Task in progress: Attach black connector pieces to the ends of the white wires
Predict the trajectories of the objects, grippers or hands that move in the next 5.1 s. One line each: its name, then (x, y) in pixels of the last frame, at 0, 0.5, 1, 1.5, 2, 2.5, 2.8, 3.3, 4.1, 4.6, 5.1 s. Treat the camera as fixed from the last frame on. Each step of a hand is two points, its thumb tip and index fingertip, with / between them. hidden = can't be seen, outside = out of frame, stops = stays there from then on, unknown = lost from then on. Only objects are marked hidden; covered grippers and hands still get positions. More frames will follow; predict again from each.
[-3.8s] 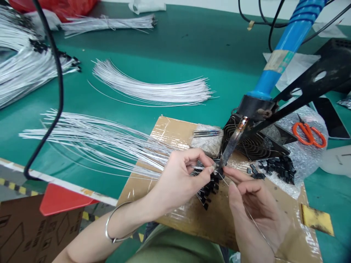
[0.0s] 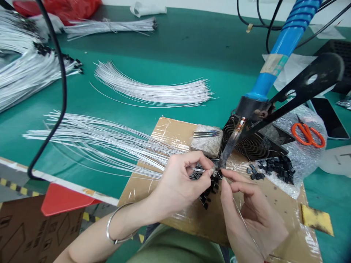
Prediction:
thin silver solder wire: hidden (243, 214) (275, 221) (304, 229) (302, 227) (274, 236) (233, 226) (234, 228) (251, 206) (253, 229) (241, 228)
small bunch of white wires: hidden hidden hidden hidden (161, 103) (127, 153) (135, 174) (156, 184) (185, 189) (185, 183) (191, 189)
left hand: (212, 170)/(212, 177) (210, 170)/(210, 178) (179, 134)/(183, 136) (177, 105)/(180, 111) (169, 101)/(175, 103) (153, 157)/(148, 166) (160, 177)/(155, 188) (168, 188)/(159, 198) (208, 195)/(198, 202) (208, 186)/(199, 194) (210, 193)/(202, 197)

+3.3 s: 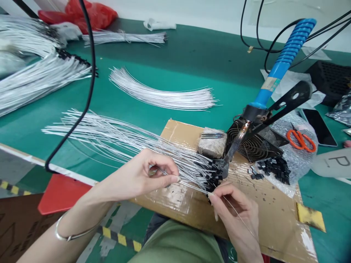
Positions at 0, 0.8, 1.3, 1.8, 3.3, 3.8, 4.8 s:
thin silver solder wire: (238, 215) (252, 197) (254, 216) (244, 215) (247, 206) (247, 207) (250, 209)
small bunch of white wires: (170, 176) (195, 181) (195, 175) (200, 182) (202, 186) (202, 187) (203, 184)
left hand: (181, 179)/(173, 187) (216, 186)/(206, 194) (215, 179)/(208, 186) (217, 185)/(209, 190) (216, 189)/(211, 199) (218, 190)/(213, 199) (212, 183)/(214, 191)
right hand: (211, 191)/(212, 205) (267, 189)/(238, 189) (238, 188)/(224, 190) (220, 185)/(216, 192) (224, 191)/(219, 196) (223, 191)/(219, 196) (225, 187)/(218, 186)

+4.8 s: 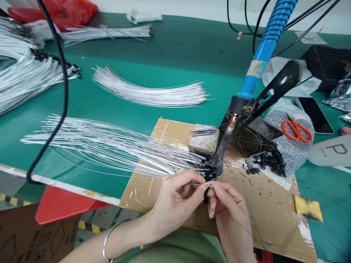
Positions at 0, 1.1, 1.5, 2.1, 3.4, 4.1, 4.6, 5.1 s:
thin silver solder wire: (243, 210) (239, 207) (239, 208) (244, 204) (282, 210) (275, 207) (255, 204) (252, 205)
small bunch of white wires: (194, 185) (194, 184) (195, 183) (196, 186) (194, 179) (195, 178) stops
small black connector: hidden hidden hidden hidden (249, 172) (241, 179) (220, 178) (217, 179)
left hand: (204, 183)/(206, 192) (206, 182)/(206, 192) (207, 181)/(208, 189) (206, 183)/(208, 193) (207, 178)/(207, 181) (208, 175)/(208, 181) (208, 176)/(208, 182) (212, 177)/(213, 186)
right hand: (216, 187)/(210, 186) (215, 186)/(212, 186) (216, 186)/(213, 185) (218, 186)/(213, 191) (254, 170)/(252, 171) (242, 177)/(244, 175) (223, 176)/(222, 176) (218, 176)/(216, 177)

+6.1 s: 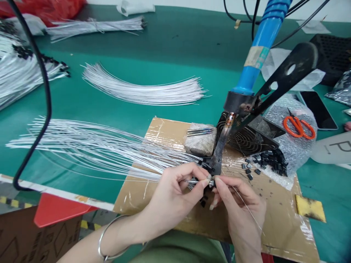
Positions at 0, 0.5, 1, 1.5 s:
thin silver solder wire: (248, 209) (240, 207) (242, 210) (245, 208)
small bunch of white wires: (194, 182) (193, 174) (192, 168) (193, 165)
small black connector: (213, 182) (214, 175) (213, 168) (213, 165)
left hand: (210, 180)/(210, 190) (208, 173)/(207, 180) (208, 166)/(208, 173) (208, 163)/(209, 170)
right hand: (216, 179)/(214, 181) (235, 185)/(230, 200) (224, 180)/(225, 196) (224, 179)/(226, 194)

